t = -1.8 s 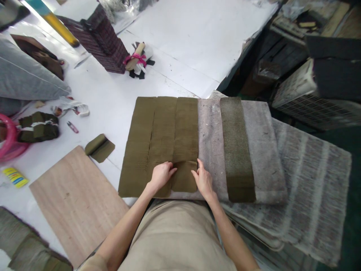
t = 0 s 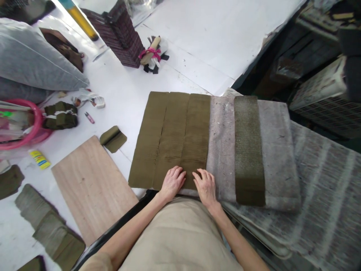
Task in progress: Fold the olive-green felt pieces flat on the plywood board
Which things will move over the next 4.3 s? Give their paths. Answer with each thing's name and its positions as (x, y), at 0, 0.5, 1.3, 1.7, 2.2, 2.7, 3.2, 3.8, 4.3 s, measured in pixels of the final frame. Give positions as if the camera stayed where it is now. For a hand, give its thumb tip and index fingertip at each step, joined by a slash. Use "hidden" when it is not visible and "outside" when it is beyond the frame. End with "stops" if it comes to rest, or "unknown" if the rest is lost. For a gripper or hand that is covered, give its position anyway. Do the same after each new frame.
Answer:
left hand: (185, 178)/(186, 173) (185, 186)/(187, 181) (182, 194)/(184, 192) (171, 176)/(172, 175) (171, 176)/(172, 174) (171, 177)/(175, 173) (181, 175)/(185, 168) (186, 188)/(187, 186) (201, 175)/(203, 164)
right hand: (197, 179)/(194, 173) (197, 182)/(193, 177) (190, 178)/(188, 176) (177, 169)/(178, 166) (177, 169)/(177, 167) (185, 172)/(183, 168) (188, 179)/(184, 173) (194, 187)/(190, 184) (201, 159)/(198, 155)

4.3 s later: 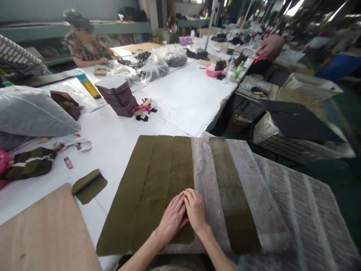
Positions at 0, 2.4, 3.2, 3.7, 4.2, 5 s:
left hand: (187, 219)/(189, 204) outside unknown
right hand: (186, 198)/(183, 193) (59, 212)/(71, 203) outside outside unknown

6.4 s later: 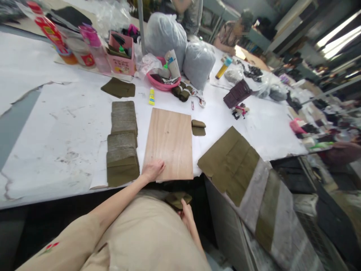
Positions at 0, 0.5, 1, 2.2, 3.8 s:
stack of olive-green felt pieces: hidden hidden (178, 190) (183, 182) (169, 199)
left hand: (165, 164)/(163, 167) (164, 164)/(162, 167) (165, 164)/(163, 167) (184, 180)/(183, 179) (169, 159)/(166, 162)

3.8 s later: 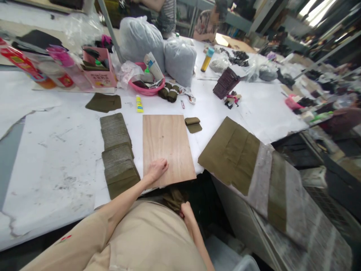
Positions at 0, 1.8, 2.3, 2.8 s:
left hand: (167, 162)/(165, 165) (177, 168)/(176, 171) (166, 165)/(165, 167) (169, 165)/(168, 166)

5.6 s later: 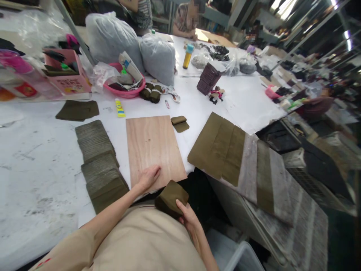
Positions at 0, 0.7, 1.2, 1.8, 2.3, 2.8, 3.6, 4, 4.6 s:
stack of olive-green felt pieces: (171, 199) (180, 184) (181, 180) (184, 180) (186, 178) (185, 181) (179, 169) (181, 179) (181, 180)
left hand: (160, 172)/(158, 174) (178, 180)/(180, 177) (179, 172)/(181, 173) (185, 174)/(182, 170) (186, 174)/(181, 170) (184, 178)/(180, 173) (180, 169)/(177, 163) (179, 175)/(178, 171) (181, 175)/(180, 173)
right hand: (179, 197)/(177, 197) (188, 180)/(184, 176) (192, 170)/(186, 169) (190, 169)/(184, 169) (191, 170)/(187, 169) (192, 173)/(188, 170) (186, 169)/(183, 163) (188, 175)/(186, 170) (189, 176)/(190, 174)

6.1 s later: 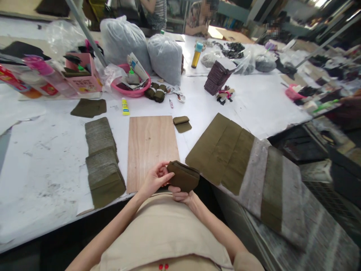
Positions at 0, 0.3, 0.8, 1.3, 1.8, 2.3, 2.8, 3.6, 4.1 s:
stack of olive-green felt pieces: (183, 176) (175, 177) (170, 180) (171, 179) (171, 181) (178, 171) (176, 174) (174, 179) (172, 178)
left hand: (174, 174)/(172, 165) (168, 179)/(168, 163) (164, 181)/(170, 172) (164, 180)/(170, 172) (164, 182)/(167, 174) (161, 168)/(170, 160) (171, 174)/(174, 166) (175, 181)/(177, 169) (170, 175)/(173, 170)
right hand: (174, 177)/(167, 183) (169, 182)/(161, 189) (167, 181)/(156, 191) (168, 178)/(157, 189) (171, 177)/(164, 184) (185, 167)/(184, 160) (187, 169)/(175, 168) (185, 171)/(172, 172) (182, 174)/(180, 170)

